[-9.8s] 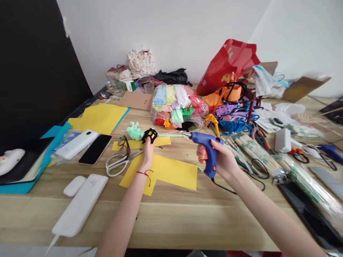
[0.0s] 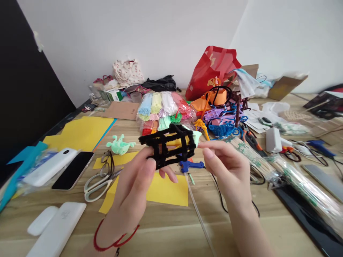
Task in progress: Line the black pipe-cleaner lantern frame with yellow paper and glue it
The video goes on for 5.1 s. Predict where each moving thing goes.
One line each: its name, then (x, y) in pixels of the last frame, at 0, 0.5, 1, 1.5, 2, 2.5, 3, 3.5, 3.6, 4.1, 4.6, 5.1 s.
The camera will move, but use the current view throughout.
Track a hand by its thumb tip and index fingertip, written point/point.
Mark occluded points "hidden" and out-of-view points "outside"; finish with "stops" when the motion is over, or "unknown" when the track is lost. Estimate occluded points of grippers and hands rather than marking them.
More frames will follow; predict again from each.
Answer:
black pipe-cleaner lantern with yellow paper lining: (170, 146) (178, 150) (179, 150) (182, 150) (180, 147) (178, 145) (173, 144) (170, 143) (171, 144) (174, 146) (177, 145) (185, 146)
right hand: (202, 149)/(198, 147) (199, 160)/(203, 154) (196, 163)/(202, 157) (204, 159)/(205, 159) (199, 150)/(201, 158) (195, 146)/(202, 158) (208, 144)/(201, 147) (208, 149)/(206, 149) (204, 151)/(199, 149) (189, 163)/(196, 154) (191, 163)/(197, 153) (202, 157)/(199, 156)

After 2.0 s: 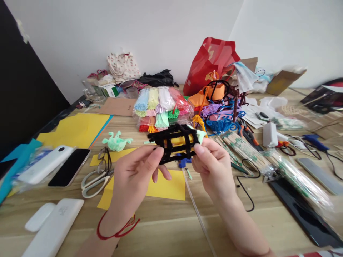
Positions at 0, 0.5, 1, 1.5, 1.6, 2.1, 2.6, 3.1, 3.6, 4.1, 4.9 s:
black pipe-cleaner lantern with yellow paper lining: (175, 143) (173, 140) (168, 139) (165, 138) (165, 139) (168, 142) (171, 141) (179, 142) (180, 142) (181, 142) (174, 143)
left hand: (165, 148)/(166, 160) (165, 149)/(161, 148) (154, 141)/(151, 145) (150, 140)/(148, 145) (150, 141)/(148, 146) (153, 144)/(152, 148) (159, 150)/(157, 149) (163, 164)/(162, 160) (167, 162)/(165, 159) (169, 162)/(169, 158) (166, 155)/(158, 144)
right hand: (194, 145)/(196, 153) (190, 141)/(197, 154) (204, 139)/(196, 143) (203, 144)/(201, 144) (199, 146)/(194, 144) (184, 158)/(190, 149) (185, 159)/(192, 148) (196, 153)/(194, 151) (192, 157)/(187, 154) (188, 157)/(180, 159) (182, 162)/(190, 155)

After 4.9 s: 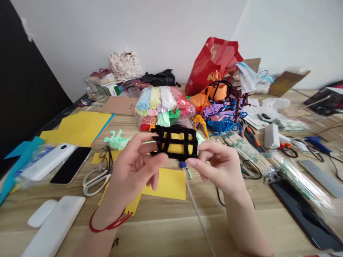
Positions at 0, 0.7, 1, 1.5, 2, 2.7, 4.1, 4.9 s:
black pipe-cleaner lantern with yellow paper lining: (176, 142) (176, 142) (176, 142) (175, 145) (173, 145) (174, 146) (176, 148) (185, 160)
left hand: (168, 154)/(161, 143) (164, 154)/(169, 149) (173, 160)/(168, 150) (176, 159)/(171, 156) (167, 158)/(167, 163) (171, 161)/(171, 166) (175, 162)/(170, 172) (173, 175)/(178, 182)
right hand: (184, 162)/(192, 154) (182, 160)/(184, 149) (182, 162)/(183, 148) (191, 147)/(190, 165) (193, 152)/(190, 149) (186, 167)/(192, 156) (188, 169)/(192, 155) (200, 172)/(193, 175)

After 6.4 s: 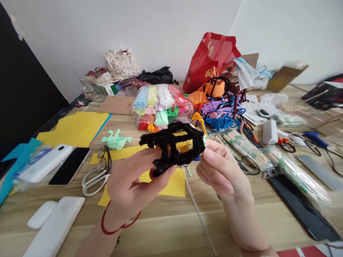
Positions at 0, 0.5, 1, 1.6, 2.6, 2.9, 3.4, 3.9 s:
black pipe-cleaner lantern with yellow paper lining: (176, 146) (175, 146) (176, 144) (172, 148) (167, 143) (169, 146) (171, 150) (171, 150)
left hand: (170, 163)/(171, 161) (172, 161)/(175, 162) (176, 161)/(172, 160) (182, 165)/(169, 168) (174, 158)/(172, 155) (179, 161)/(171, 166) (180, 163)/(178, 162) (179, 162)/(179, 156)
right hand: (198, 149)/(190, 155) (196, 146)/(191, 153) (190, 145)/(191, 158) (189, 146)/(200, 163) (186, 150)/(184, 152) (185, 152)/(188, 151) (189, 146)/(190, 153) (181, 165)/(189, 153)

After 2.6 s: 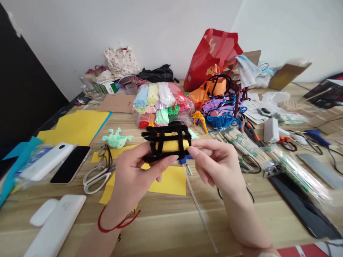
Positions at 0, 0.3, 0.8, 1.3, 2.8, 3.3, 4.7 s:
black pipe-cleaner lantern with yellow paper lining: (168, 141) (170, 144) (172, 148) (172, 148) (173, 144) (170, 144) (149, 128)
blue hot glue gun: (184, 161) (184, 161) (184, 161) (184, 161) (184, 161) hidden (196, 139)
left hand: (176, 156)/(173, 154) (180, 160)/(173, 165) (182, 161)/(180, 161) (181, 161)/(180, 155) (169, 159)/(172, 160) (171, 159)/(167, 158) (150, 147)/(146, 143)
right hand: (188, 148)/(185, 150) (187, 150)/(189, 149) (191, 144)/(192, 151) (182, 163)/(191, 152) (186, 151)/(194, 157) (180, 169)/(192, 159) (200, 148)/(195, 133)

